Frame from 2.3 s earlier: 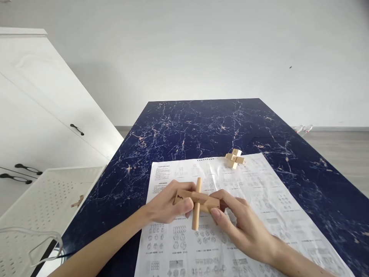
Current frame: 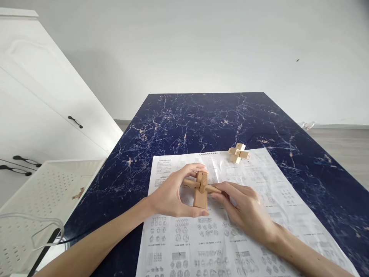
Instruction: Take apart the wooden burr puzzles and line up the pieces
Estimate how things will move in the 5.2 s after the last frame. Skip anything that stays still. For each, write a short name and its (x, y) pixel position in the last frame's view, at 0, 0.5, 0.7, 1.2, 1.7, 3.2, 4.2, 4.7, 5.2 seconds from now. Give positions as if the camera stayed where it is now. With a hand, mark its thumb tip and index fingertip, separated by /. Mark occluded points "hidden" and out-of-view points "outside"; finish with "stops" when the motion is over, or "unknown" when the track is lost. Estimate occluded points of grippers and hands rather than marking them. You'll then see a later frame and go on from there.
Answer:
flat wooden puzzle piece marked 1: (201, 194) (202, 194) (201, 194) (204, 195) (203, 205) (172, 161) (172, 161) hidden hidden
slotted wooden puzzle piece marked 2: (202, 183) (204, 184) (201, 186) (205, 183) (208, 200) (203, 197) (186, 179) (174, 163) (171, 170)
flat notched wooden puzzle piece marked 3: (202, 187) (204, 188) (203, 188) (206, 187) (204, 200) (204, 194) (209, 183) (206, 175) (189, 173)
left hand: (209, 220)/(209, 171) (210, 223)/(212, 174) (209, 221)/(211, 170) (214, 219)/(215, 173) (210, 237)/(215, 180) (212, 227)/(216, 175) (194, 200)/(195, 161) (185, 176)/(177, 153) (179, 177)/(183, 154)
right hand: (215, 193)/(211, 195) (215, 194)/(211, 195) (216, 194)/(212, 194) (216, 192)/(212, 191) (212, 209)/(219, 210) (211, 196)/(220, 210) (224, 182)/(235, 198) (217, 181)/(215, 180) (211, 200)/(201, 190)

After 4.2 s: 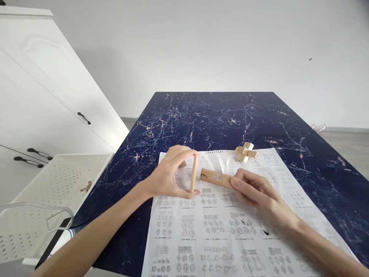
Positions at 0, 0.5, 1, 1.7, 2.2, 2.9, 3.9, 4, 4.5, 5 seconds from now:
slotted wooden puzzle piece marked 2: (194, 174) (180, 159) (177, 165) hidden hidden (166, 162) stops
flat notched wooden puzzle piece marked 3: (217, 178) (213, 171) (196, 169) (184, 166) (180, 164) (175, 160) stops
pale notched wooden puzzle bar: (246, 152) (246, 152) (246, 152) (246, 152) (243, 153) (208, 194) (208, 191) (208, 191) (210, 187) (215, 195)
pale notched wooden puzzle bar: (246, 152) (246, 152) (246, 152) (246, 152) (243, 153) (206, 188) (208, 185) (208, 185) (205, 182) (209, 189)
pale notched wooden puzzle bar: (246, 152) (246, 152) (246, 152) (246, 152) (244, 154) (211, 190) (213, 188) (213, 188) (215, 186) (220, 194)
left hand: (200, 195)/(202, 157) (191, 172)/(183, 149) (185, 173)/(189, 150) (188, 169)/(189, 164) (190, 165)/(190, 166) (216, 208)/(218, 175) (216, 214)/(216, 177) (215, 214)/(216, 178) (216, 212)/(220, 172) (222, 222)/(227, 180)
right hand: (231, 179)/(242, 195) (224, 178)/(221, 177) (217, 196)/(207, 186) (225, 186)/(219, 190) (243, 161)/(249, 153) (217, 195)/(216, 194) (218, 196)/(217, 193) (220, 196)/(218, 194) (219, 195)/(219, 183) (220, 199)/(216, 205)

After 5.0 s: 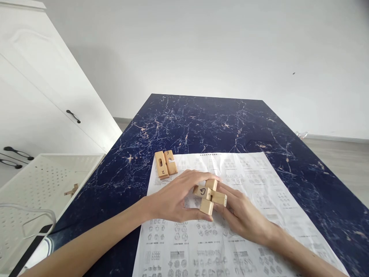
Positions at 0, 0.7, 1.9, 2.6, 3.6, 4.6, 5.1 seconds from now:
pale notched wooden puzzle bar: (209, 197) (208, 197) (208, 185) (206, 189) (183, 170) hidden hidden
pale notched wooden puzzle bar: (204, 192) (202, 189) (205, 187) (202, 187) (211, 175) (190, 172) (186, 174)
pale notched wooden puzzle bar: (214, 196) (214, 195) (210, 189) (209, 185) (208, 179) (211, 173) (193, 175)
left hand: (216, 224)/(221, 183) (217, 226)/(218, 182) (217, 226)/(210, 169) (216, 211)/(209, 176) (191, 182)/(192, 151) (200, 182)/(194, 164) (188, 184)/(192, 160)
right hand: (214, 201)/(210, 207) (209, 203)/(210, 206) (213, 191)/(210, 201) (213, 193)/(207, 197) (218, 183)/(213, 187) (216, 180)/(218, 177) (209, 196)/(196, 180)

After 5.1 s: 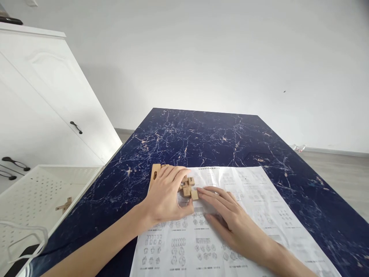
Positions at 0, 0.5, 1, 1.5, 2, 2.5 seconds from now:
pale notched wooden puzzle bar: (186, 189) (182, 194) (179, 183) stops
pale notched wooden puzzle bar: (193, 190) (186, 190) (185, 182) stops
left hand: (188, 199)/(192, 174) (189, 194)/(196, 179) (188, 206)/(185, 217) (185, 223)/(180, 236) (154, 258)/outside (147, 261)/outside
right hand: (210, 214)/(196, 196) (212, 209)/(198, 195) (222, 207)/(216, 217) (222, 209)/(219, 222) (239, 250)/(231, 260) (247, 273)/(235, 276)

